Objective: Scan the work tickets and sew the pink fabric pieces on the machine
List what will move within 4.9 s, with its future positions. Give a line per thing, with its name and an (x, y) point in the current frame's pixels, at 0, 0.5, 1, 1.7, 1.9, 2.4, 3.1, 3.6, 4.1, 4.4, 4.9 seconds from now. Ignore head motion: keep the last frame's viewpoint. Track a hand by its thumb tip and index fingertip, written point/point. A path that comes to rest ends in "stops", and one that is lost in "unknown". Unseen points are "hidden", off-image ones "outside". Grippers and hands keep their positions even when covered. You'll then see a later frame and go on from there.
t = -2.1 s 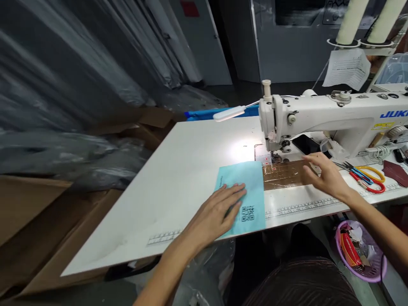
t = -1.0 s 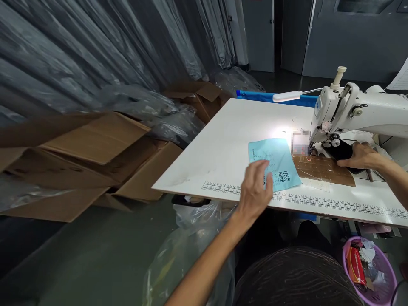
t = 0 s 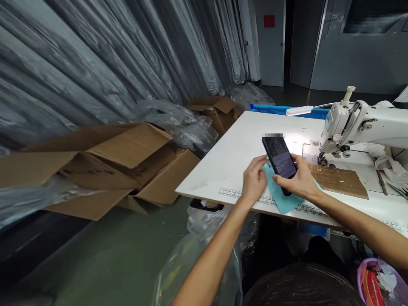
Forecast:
black smartphone: (280, 162) (271, 168) (272, 172) stops
left hand: (265, 170)/(272, 163) (256, 160)/(272, 156) (255, 162)/(270, 161) (255, 162)/(271, 161) (255, 162)/(271, 161) (255, 163)/(270, 161) (254, 164)/(269, 162) (253, 162)/(268, 160) stops
right hand: (274, 177)/(285, 156) (268, 184)/(279, 158) (292, 178)/(286, 166) (292, 191)/(281, 182) (288, 192)/(279, 181) (284, 195)/(278, 180) (291, 187)/(283, 177) (276, 188)/(270, 174) (284, 181)/(278, 169) (274, 182)/(270, 168) (282, 179)/(276, 166)

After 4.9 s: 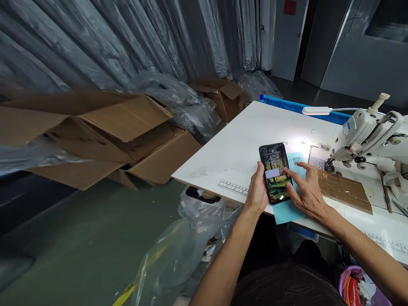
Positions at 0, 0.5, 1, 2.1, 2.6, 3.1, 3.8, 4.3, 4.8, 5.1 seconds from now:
right hand: (289, 182)/(284, 168) (280, 170)/(276, 160) (282, 195)/(275, 180) (284, 205)/(279, 191) (298, 197)/(289, 185) (286, 180)/(280, 165) (298, 184)/(290, 178) (284, 176)/(277, 163) (279, 173)/(273, 159) (286, 173)/(283, 156)

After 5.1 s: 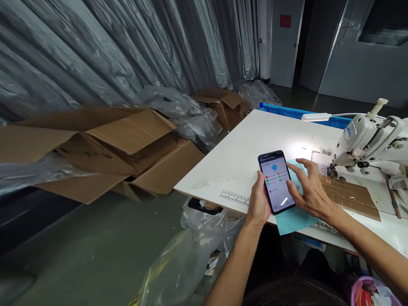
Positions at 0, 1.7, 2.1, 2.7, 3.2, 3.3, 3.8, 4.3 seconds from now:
light blue work ticket with QR codes: (295, 202) (294, 197) (292, 193) (289, 188) (308, 198) stops
black smartphone: (277, 182) (309, 170) (323, 177) (316, 178) (292, 172) stops
left hand: (260, 168)/(275, 167) (303, 200)/(304, 194) (303, 200)/(305, 194) (302, 194)/(306, 187) (291, 176)/(290, 171) stops
right hand: (288, 180)/(284, 163) (321, 161)/(332, 174) (335, 167)/(343, 185) (338, 175)/(331, 193) (306, 172)/(298, 181) (304, 174)/(296, 184) (316, 186)/(303, 175) (314, 184)/(301, 174)

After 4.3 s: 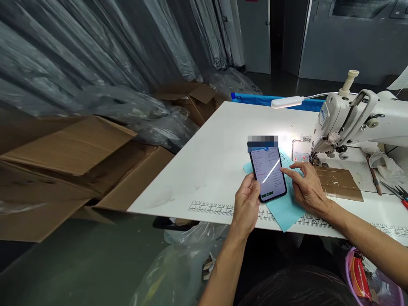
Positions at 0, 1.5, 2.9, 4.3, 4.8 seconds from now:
light blue work ticket with QR codes: (285, 196) (285, 196) (285, 196) (275, 201) (264, 200)
black smartphone: (268, 172) (268, 171) (268, 169) (262, 171) (272, 188)
left hand: (265, 177)/(265, 168) (265, 176)/(264, 169) (263, 177)/(265, 167) (282, 195)/(289, 189) (281, 198)/(287, 204)
right hand: (296, 177)/(280, 169) (290, 195)/(272, 193) (281, 172)/(266, 156) (273, 160)/(287, 174) (285, 172)/(299, 191)

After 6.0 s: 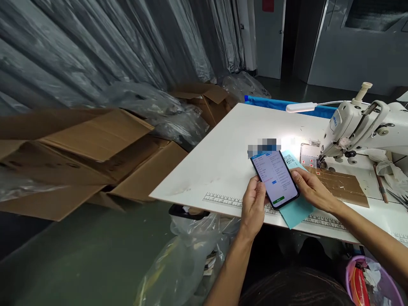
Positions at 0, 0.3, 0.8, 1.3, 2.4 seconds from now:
right hand: (291, 171)/(288, 181) (308, 184)/(293, 176) (305, 183)/(291, 179) (301, 194)/(289, 197) (292, 208)/(282, 204)

